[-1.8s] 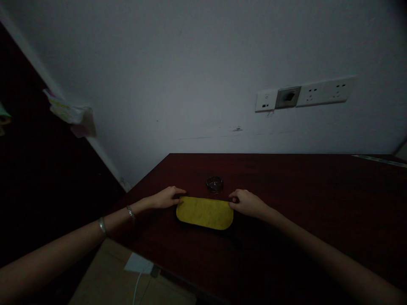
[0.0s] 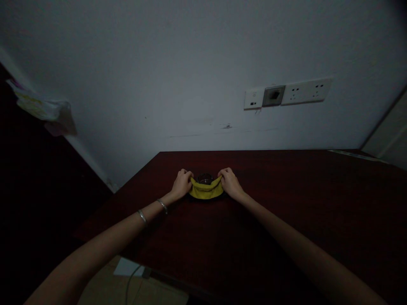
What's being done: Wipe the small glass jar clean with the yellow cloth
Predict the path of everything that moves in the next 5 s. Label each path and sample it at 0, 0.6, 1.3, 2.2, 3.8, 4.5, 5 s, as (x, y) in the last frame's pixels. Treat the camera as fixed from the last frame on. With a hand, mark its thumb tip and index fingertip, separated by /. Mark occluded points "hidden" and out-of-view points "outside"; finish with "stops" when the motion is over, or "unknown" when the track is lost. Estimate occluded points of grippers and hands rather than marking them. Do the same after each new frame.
yellow cloth: (206, 190) (206, 191) (205, 193) (261, 201) (272, 207) (286, 225) (306, 216)
small glass jar: (205, 180) (205, 178) (204, 179) (260, 181) (280, 186) (287, 180) (287, 180)
left hand: (190, 182)/(194, 177) (193, 170)/(196, 168) (195, 169)/(201, 169) (246, 169)/(252, 167) (254, 174)/(256, 172) (273, 221)/(272, 214) (312, 186)/(313, 187)
right hand: (224, 179)/(217, 177) (217, 170)/(211, 166) (212, 168)/(205, 169) (270, 168)/(258, 168) (289, 175)/(276, 175) (298, 202)/(292, 189) (319, 180)/(310, 169)

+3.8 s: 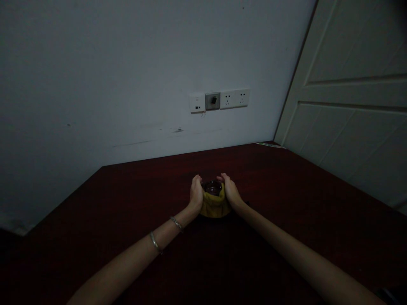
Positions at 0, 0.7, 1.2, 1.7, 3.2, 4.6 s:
yellow cloth: (216, 205) (221, 223) (219, 219) (225, 186) (224, 170) (208, 191)
small glass jar: (213, 188) (199, 189) (199, 189) (199, 189) (199, 189) (202, 191)
left hand: (198, 178)/(200, 175) (207, 225)/(207, 217) (219, 190)/(220, 191) (219, 167)/(218, 162) (209, 184)/(207, 161) (212, 202)/(208, 183)
right hand: (224, 174)/(216, 175) (227, 199)/(224, 187) (232, 179)/(229, 169) (225, 193)/(230, 177) (226, 175)/(221, 163) (218, 189)/(215, 191)

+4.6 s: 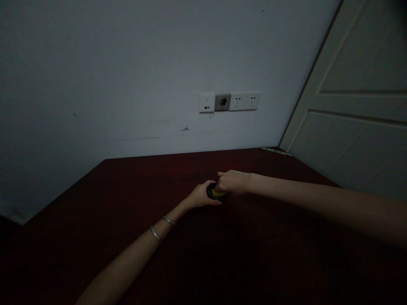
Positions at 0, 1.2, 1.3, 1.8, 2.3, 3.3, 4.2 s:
yellow cloth: (218, 193) (221, 184) (222, 177) (215, 193) (216, 195) (215, 192) hidden
right hand: (228, 192)/(224, 194) (224, 181)/(221, 184) (227, 178)/(218, 179) (229, 194)/(219, 196) (223, 195)/(217, 196) (214, 191)/(216, 193) unknown

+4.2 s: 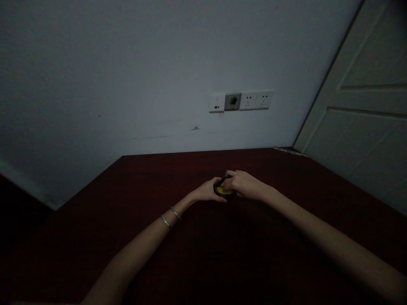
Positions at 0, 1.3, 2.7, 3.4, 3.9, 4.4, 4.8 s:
yellow cloth: hidden (225, 183) (224, 177) (214, 186) (212, 186) (211, 186) (215, 179)
small glass jar: (223, 189) (223, 191) (213, 187) (213, 187) (209, 187) (213, 188) (213, 188)
left hand: (226, 203)/(224, 181) (226, 202)/(224, 182) (217, 199)/(215, 181) stops

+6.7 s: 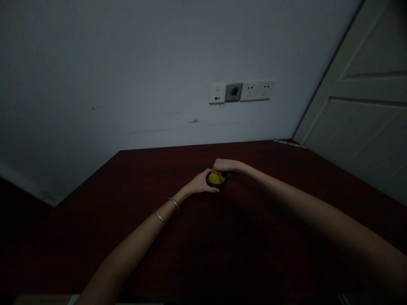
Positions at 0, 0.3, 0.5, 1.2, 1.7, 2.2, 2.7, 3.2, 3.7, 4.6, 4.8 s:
yellow cloth: (223, 163) (227, 158) (234, 158) (223, 171) (233, 176) (217, 174) (220, 174) (232, 188) (215, 168) (227, 180) (225, 183)

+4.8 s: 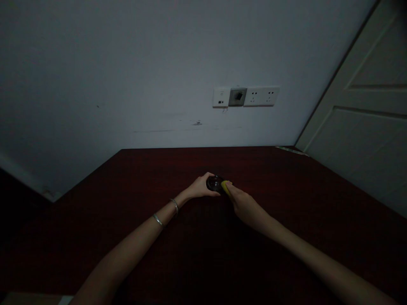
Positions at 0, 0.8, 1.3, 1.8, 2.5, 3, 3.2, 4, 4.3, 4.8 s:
yellow cloth: (226, 188) (218, 193) (238, 174) (233, 167) (207, 159) (221, 165) (223, 168) (220, 174) (215, 175) (215, 173)
left hand: (219, 196)/(216, 178) (218, 196)/(216, 179) (220, 198)/(216, 169) (216, 189)/(214, 162) (207, 158)/(207, 152) (215, 166)/(224, 163) (215, 168)/(226, 167) (212, 175)/(222, 175) (208, 175)/(216, 176) (209, 176)/(218, 175)
right hand: (237, 200)/(221, 184) (232, 208)/(215, 199) (241, 175)/(232, 163) (236, 169)/(231, 159) (230, 171)/(229, 160) (218, 196)/(219, 172) (218, 196)/(219, 176) (218, 195)/(217, 179) stops

